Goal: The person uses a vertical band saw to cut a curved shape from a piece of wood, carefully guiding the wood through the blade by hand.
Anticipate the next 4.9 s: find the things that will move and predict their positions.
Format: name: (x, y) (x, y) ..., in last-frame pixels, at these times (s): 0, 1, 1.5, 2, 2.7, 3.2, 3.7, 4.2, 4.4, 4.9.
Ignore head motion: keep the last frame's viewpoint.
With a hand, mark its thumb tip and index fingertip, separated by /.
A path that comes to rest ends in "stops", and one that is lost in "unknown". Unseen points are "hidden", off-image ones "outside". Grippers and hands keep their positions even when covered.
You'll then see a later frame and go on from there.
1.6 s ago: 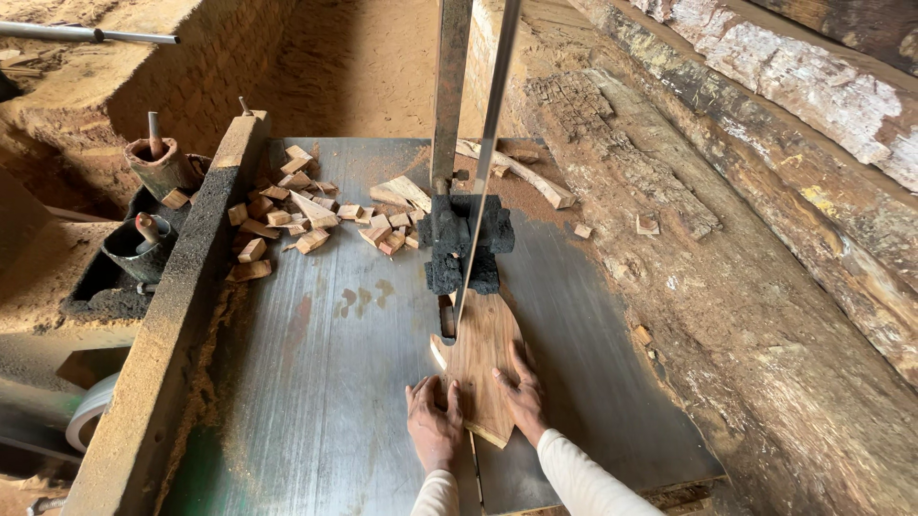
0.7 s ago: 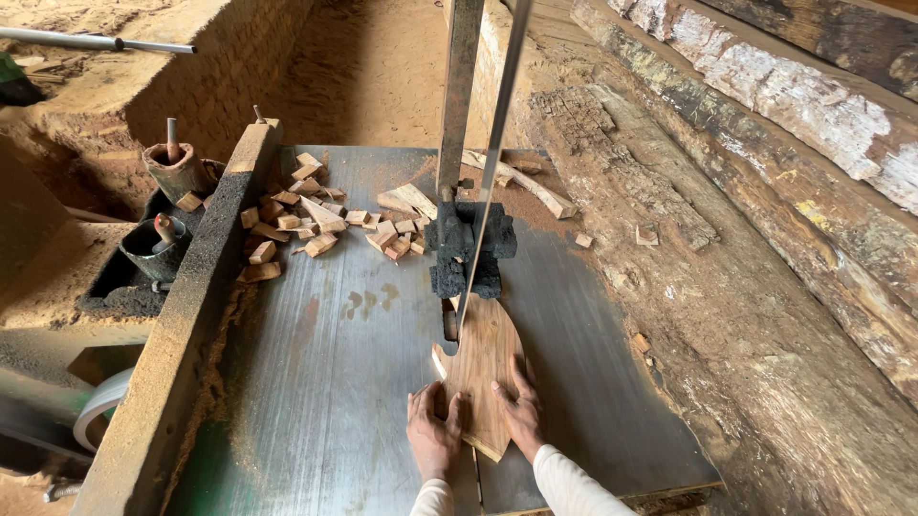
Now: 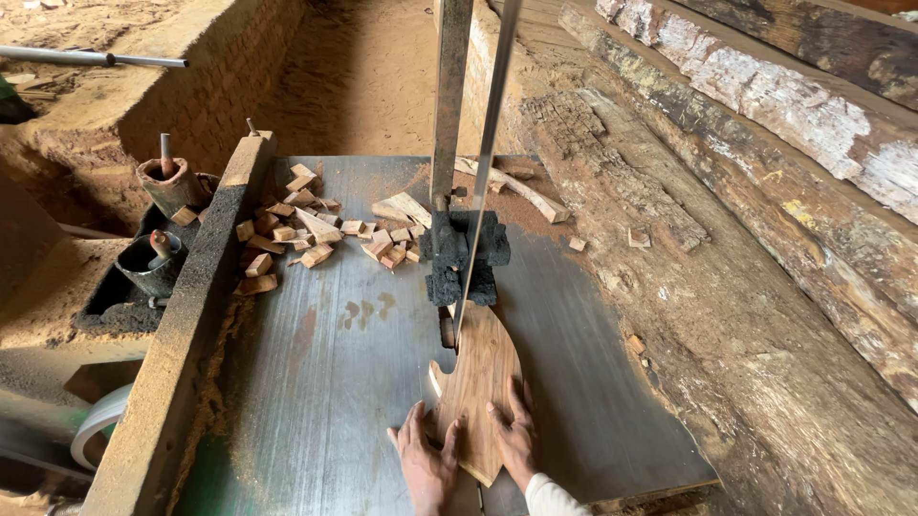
right hand: (489, 405)/(513, 375) (488, 402)/(512, 373) (487, 397)/(512, 370) (489, 395)/(513, 369) (488, 390)/(512, 363) (490, 385)/(512, 359) (490, 383)/(512, 357) (493, 382)/(513, 356) stops

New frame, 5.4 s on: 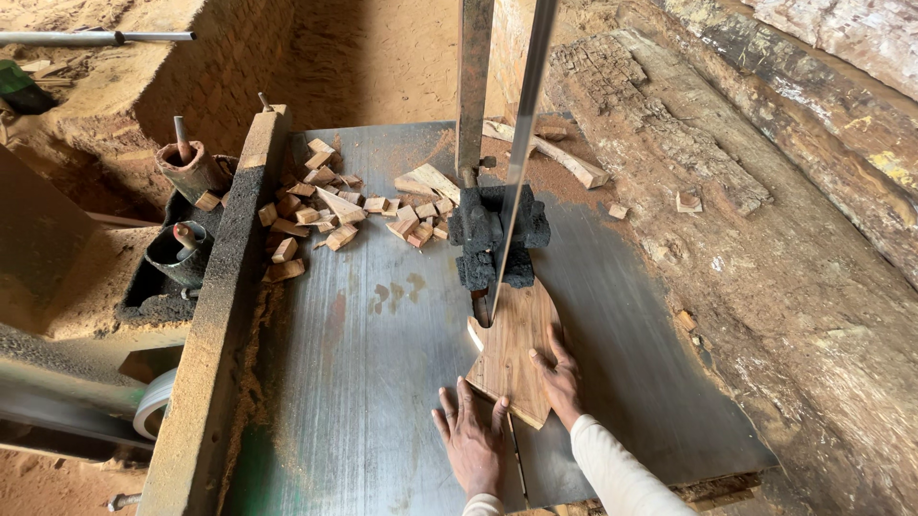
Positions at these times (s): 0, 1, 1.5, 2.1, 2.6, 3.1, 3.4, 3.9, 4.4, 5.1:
curved wooden workpiece: (521, 338) (517, 338) (517, 344) (517, 355) (513, 361) (516, 368) (518, 365) stops
left hand: (506, 396)/(458, 380) (504, 396)/(456, 381) (496, 398)/(452, 390) (493, 410)/(447, 400) (487, 424)/(442, 413) (484, 433)/(438, 417) (493, 431)/(444, 408) (489, 427)/(440, 407) (490, 425)/(440, 405) (491, 417)/(439, 401)
right hand: (531, 352)/(551, 325) (529, 353)/(548, 325) (527, 361)/(548, 333) (526, 378)/(548, 348) (522, 394)/(546, 364) (531, 392)/(561, 363) (529, 377)/(557, 345) (526, 371)/(554, 340) (527, 368)/(554, 338) (527, 361)/(554, 331)

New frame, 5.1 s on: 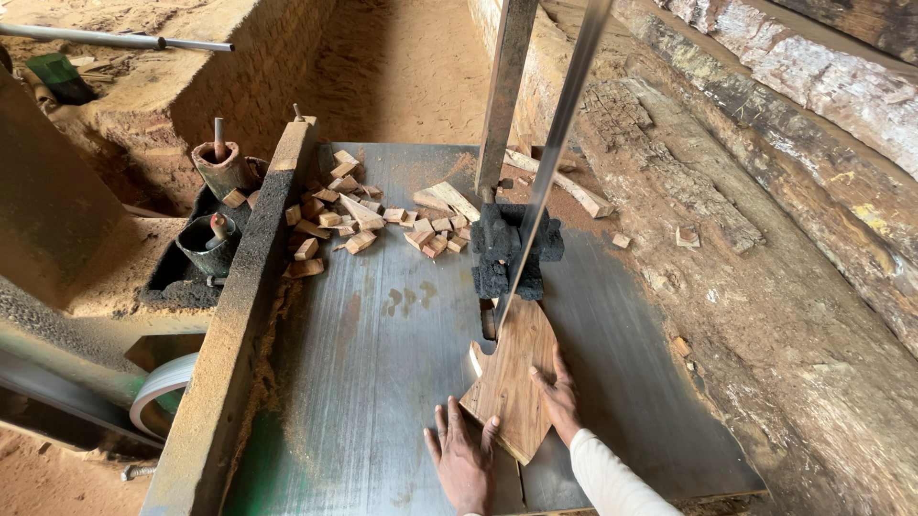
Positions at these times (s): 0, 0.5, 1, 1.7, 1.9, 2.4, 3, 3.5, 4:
curved wooden workpiece: (521, 365) (522, 361) (523, 364) (534, 404) (527, 423) (527, 413) (522, 394) (524, 389) (524, 383)
left hand: (498, 416)/(447, 400) (500, 411)/(451, 397) (499, 413)/(454, 397) (491, 487)/(443, 454) (479, 507)/(422, 441) (496, 514)/(449, 436) (497, 487)/(450, 417) (491, 472)/(449, 408) (493, 465)/(451, 401)
right hand: (531, 370)/(557, 344) (531, 364)/(557, 339) (537, 369)/(562, 345) (539, 439)/(578, 409) (530, 448)/(575, 417) (519, 418)/(566, 388) (518, 398)/(562, 368) (518, 390)/(561, 362) (517, 385)/(560, 358)

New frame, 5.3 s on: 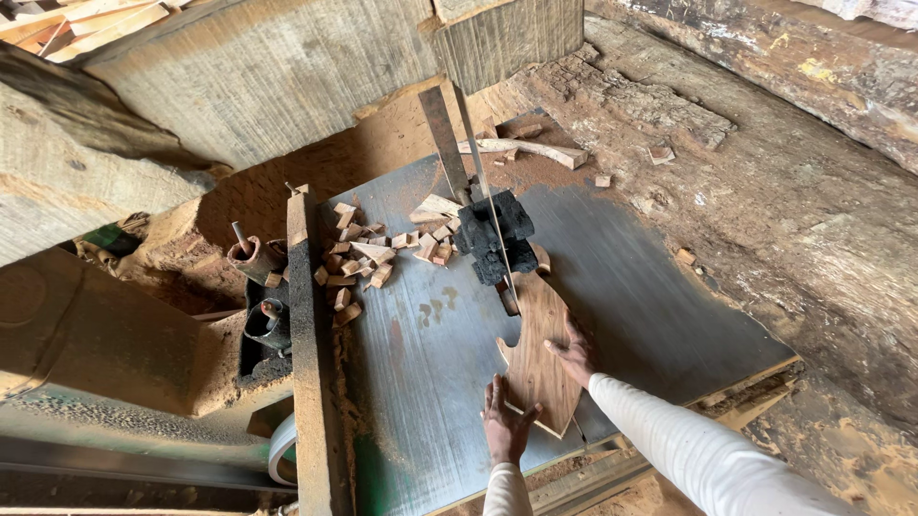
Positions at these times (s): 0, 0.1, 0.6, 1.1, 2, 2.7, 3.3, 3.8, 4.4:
curved wooden workpiece: (542, 338) (541, 338) (540, 339) (567, 403) (535, 404) (499, 373) (493, 361) stops
left hand: (542, 408)/(493, 374) (541, 407)/(492, 375) (539, 406)/(480, 380) (494, 442)/(463, 401) (498, 412)/(465, 409) (509, 390)/(461, 384) (498, 379)/(455, 370) (497, 374)/(454, 365) (493, 372)/(453, 365)
right hand: (540, 338)/(566, 303) (539, 338)/(566, 302) (539, 341)/(565, 306) (584, 464)/(597, 402) (606, 450)/(601, 385) (542, 425)/(555, 368) (524, 418)/(546, 367) stops

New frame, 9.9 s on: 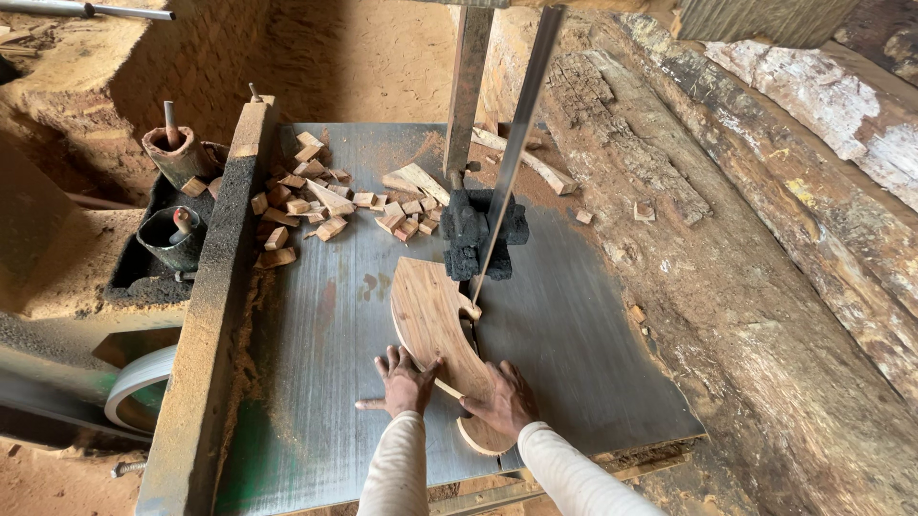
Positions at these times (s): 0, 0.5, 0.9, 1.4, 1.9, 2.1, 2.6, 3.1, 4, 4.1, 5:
curved wooden workpiece: (439, 340) (439, 340) (437, 339) (437, 343) (436, 341) (436, 340) (436, 341) (436, 343) (450, 381) (460, 388) (532, 376)
left hand: (442, 363)/(399, 348) (444, 364)/(402, 346) (445, 364)/(400, 351) (447, 366)/(402, 355) (446, 366)/(404, 356) (446, 365)/(404, 355) (446, 366)/(405, 359) (447, 368)/(403, 360) (431, 408)/(372, 389) (419, 408)/(354, 391) (447, 414)/(431, 381)
right hand: (462, 404)/(493, 365) (463, 405)/(493, 362) (461, 404)/(492, 361) (466, 408)/(493, 363) (467, 409)/(493, 364) (467, 408)/(493, 363) (470, 407)/(494, 362) (475, 406)/(494, 359) (507, 426)/(509, 371) (527, 425)/(517, 367) (455, 454)/(525, 401)

